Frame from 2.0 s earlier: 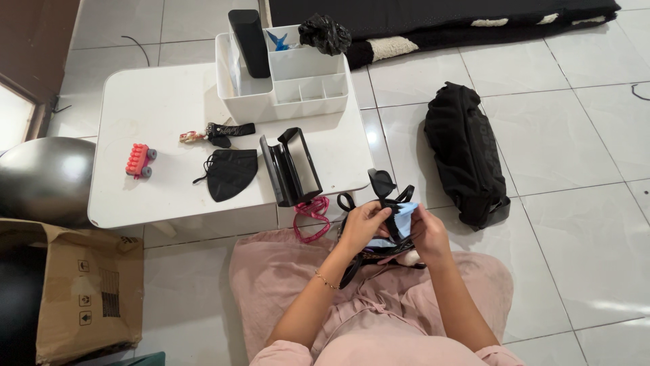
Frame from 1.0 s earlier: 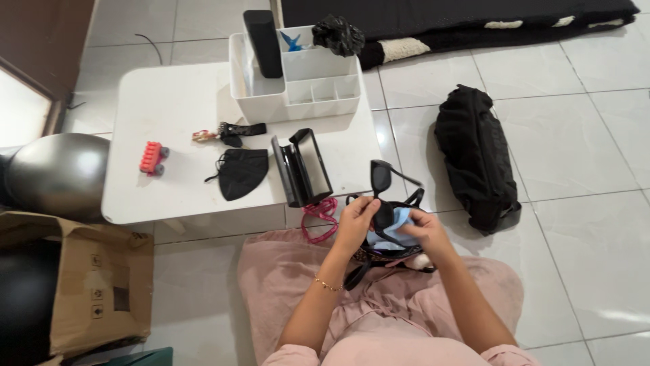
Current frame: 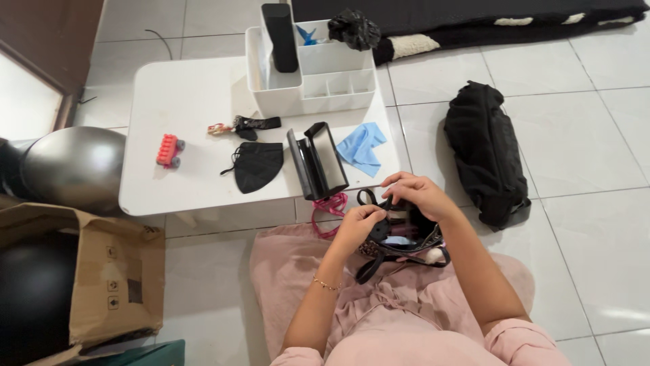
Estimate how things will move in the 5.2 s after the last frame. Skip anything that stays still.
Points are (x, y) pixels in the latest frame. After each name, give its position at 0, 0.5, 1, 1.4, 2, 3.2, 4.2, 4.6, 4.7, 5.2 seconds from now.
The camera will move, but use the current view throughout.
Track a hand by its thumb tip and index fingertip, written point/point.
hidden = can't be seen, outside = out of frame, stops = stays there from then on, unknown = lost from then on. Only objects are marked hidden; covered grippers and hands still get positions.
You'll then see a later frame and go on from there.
black sunglasses: (385, 212) (398, 204) (392, 201) (405, 222) (407, 192) (410, 208) (422, 206) (421, 213) (421, 215) hidden
black folding glasses case: (318, 162) (318, 162) (318, 162) (318, 162) (332, 159) (405, 194) (421, 196) (423, 202) stops
left hand: (383, 213)/(386, 218) (395, 211)/(398, 208) (392, 207)/(395, 210) (398, 209)/(402, 222) (319, 185)/(306, 162) (378, 199)/(383, 181) (396, 206)/(398, 181) (392, 207)/(391, 185) (392, 205)/(392, 185) (387, 196)/(387, 181)
right hand: (396, 187)/(396, 201) (392, 185)/(407, 174) (412, 213)/(419, 200) (409, 192)/(409, 197) (439, 168)/(434, 179) (435, 182)/(436, 180) (446, 184)/(446, 171) (456, 206)/(459, 164) (457, 208)/(452, 171) (472, 178)/(450, 185)

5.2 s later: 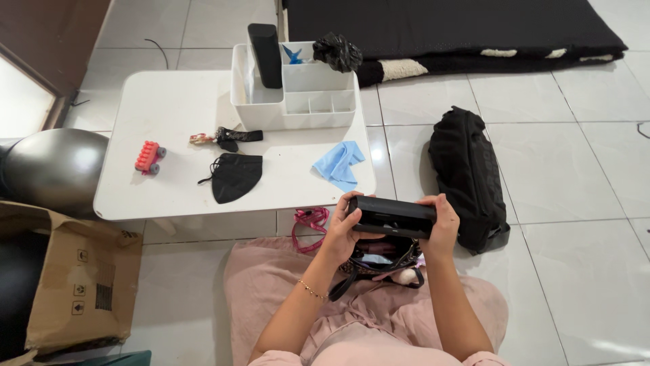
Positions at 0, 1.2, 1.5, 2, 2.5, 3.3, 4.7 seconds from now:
black folding glasses case: (392, 218) (397, 222) (402, 228) (386, 224) (380, 218) (384, 235) (380, 230)
left hand: (359, 210)/(360, 196) (375, 217)/(380, 209) (386, 223)/(392, 218) (368, 211)/(367, 200) (372, 214)/(344, 192) (385, 228)/(363, 200) (381, 225)/(357, 198)
right hand: (443, 196)/(423, 203) (424, 206)/(422, 201) (428, 207)/(425, 206) (401, 230)/(405, 215) (390, 229)/(397, 214) (400, 239)/(397, 226) (395, 240)/(392, 224)

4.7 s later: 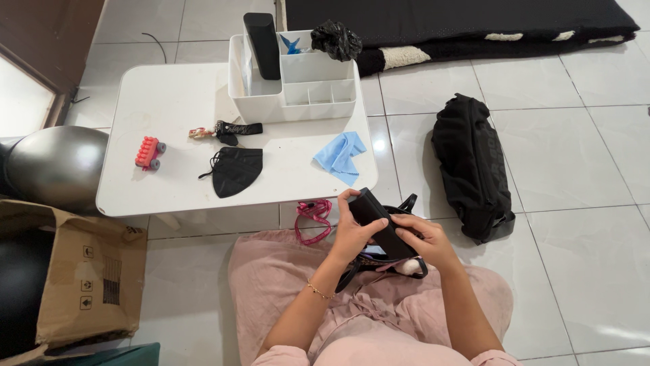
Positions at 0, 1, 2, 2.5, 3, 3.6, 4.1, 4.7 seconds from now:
black folding glasses case: (383, 225) (376, 222) (374, 227) (409, 224) (412, 223) (378, 228) (376, 231) (377, 238)
small patterned handbag with black handles: (379, 250) (379, 250) (379, 250) (379, 250) (380, 238) (381, 236) (388, 236) (387, 235)
left hand: (384, 220)/(358, 194) (375, 215)/(363, 191) (360, 210)/(355, 196) (373, 220)/(374, 211) (396, 272)/(401, 253) (367, 252)/(365, 235) (354, 225)/(359, 217) (363, 226)/(360, 217)
right hand: (398, 234)/(394, 219) (382, 238)/(384, 208) (395, 237)/(395, 206) (429, 229)/(435, 206) (414, 230)/(416, 211) (389, 235)/(372, 215) (381, 244)/(375, 218) (388, 247)/(373, 225)

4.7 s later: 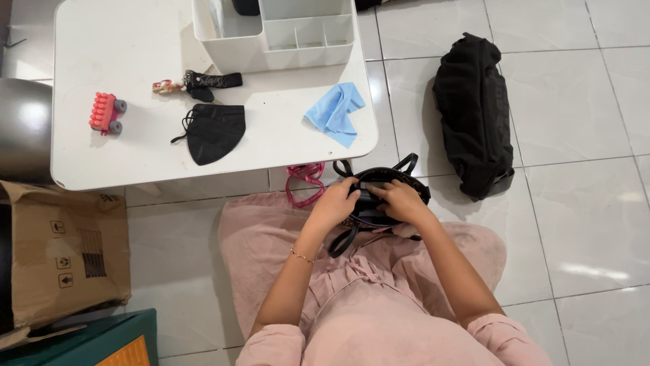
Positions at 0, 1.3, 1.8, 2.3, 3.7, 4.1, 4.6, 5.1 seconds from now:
black sunglasses: hidden hidden hidden hidden (393, 185) (395, 190) (399, 197) (453, 178)
black folding glasses case: (372, 200) (433, 159) (394, 171) (399, 170) (398, 185) (391, 180) (399, 187) (402, 185)
left hand: (358, 191)/(355, 181) (371, 230)/(366, 229) (381, 180)/(382, 165) (399, 194)/(389, 162) (379, 195)/(381, 181) (379, 193)/(372, 175) (387, 202)/(378, 178) (389, 201)/(381, 175)
right hand: (383, 209)/(368, 187) (432, 169)/(446, 152) (402, 175)/(398, 157) (400, 182)/(404, 156) (417, 191)/(408, 174) (409, 185)/(411, 166) (406, 181)/(410, 184) (474, 175)/(462, 165)

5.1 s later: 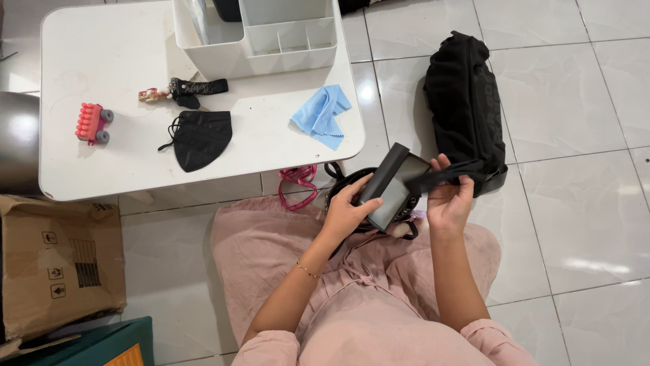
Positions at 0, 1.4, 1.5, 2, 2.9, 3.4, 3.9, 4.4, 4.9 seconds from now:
black sunglasses: (443, 177) (413, 184) (408, 184) (394, 180) hidden hidden hidden hidden hidden
black folding glasses case: (392, 186) (263, 122) (264, 119) (276, 122) (276, 122) (276, 122) (276, 122) (276, 122) (270, 115)
left hand: (380, 202)/(371, 176) (284, 144)/(247, 119) (283, 141)/(249, 119) (310, 163)/(295, 140) (343, 196)/(348, 189) (344, 199)/(348, 196) (338, 198)/(348, 196) (343, 187)/(348, 177) (293, 160)/(293, 142)
right hand: (464, 174)/(452, 164) (421, 170)/(413, 171) (417, 171)/(413, 171) (410, 175)/(404, 171) (355, 211)/(347, 202) (354, 221)/(348, 207) (357, 217)/(358, 205) (356, 199)/(356, 189) (354, 137)/(352, 129)

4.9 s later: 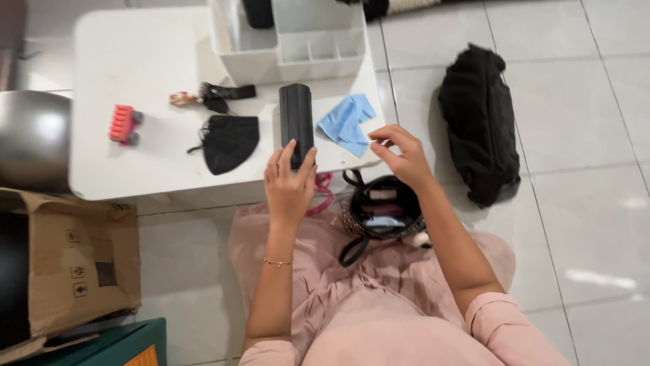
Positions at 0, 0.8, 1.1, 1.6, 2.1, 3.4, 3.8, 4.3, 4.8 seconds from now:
light blue cleaning cloth: (346, 123) (345, 134) (350, 149) (350, 149) (350, 149) (342, 137) (345, 135) stops
black folding glasses case: (297, 124) (270, 126) (313, 132) (377, 175) (381, 183) (273, 100) (255, 21) (271, 36) (268, 45)
left hand: (313, 168)/(315, 150) (267, 151)/(259, 134) (276, 151)/(272, 132) (349, 193)/(346, 167) (347, 187)/(349, 170) (263, 113)/(245, 91) (243, 7)/outside (261, 27)/(271, 16) outside
right hand: (373, 146)/(372, 138) (350, 136)/(347, 136) (357, 146)/(365, 117) (400, 163)/(400, 149) (401, 179)/(409, 165) (334, 143)/(337, 120) (329, 152)/(326, 132) (330, 152)/(327, 133) (334, 155)/(331, 138)

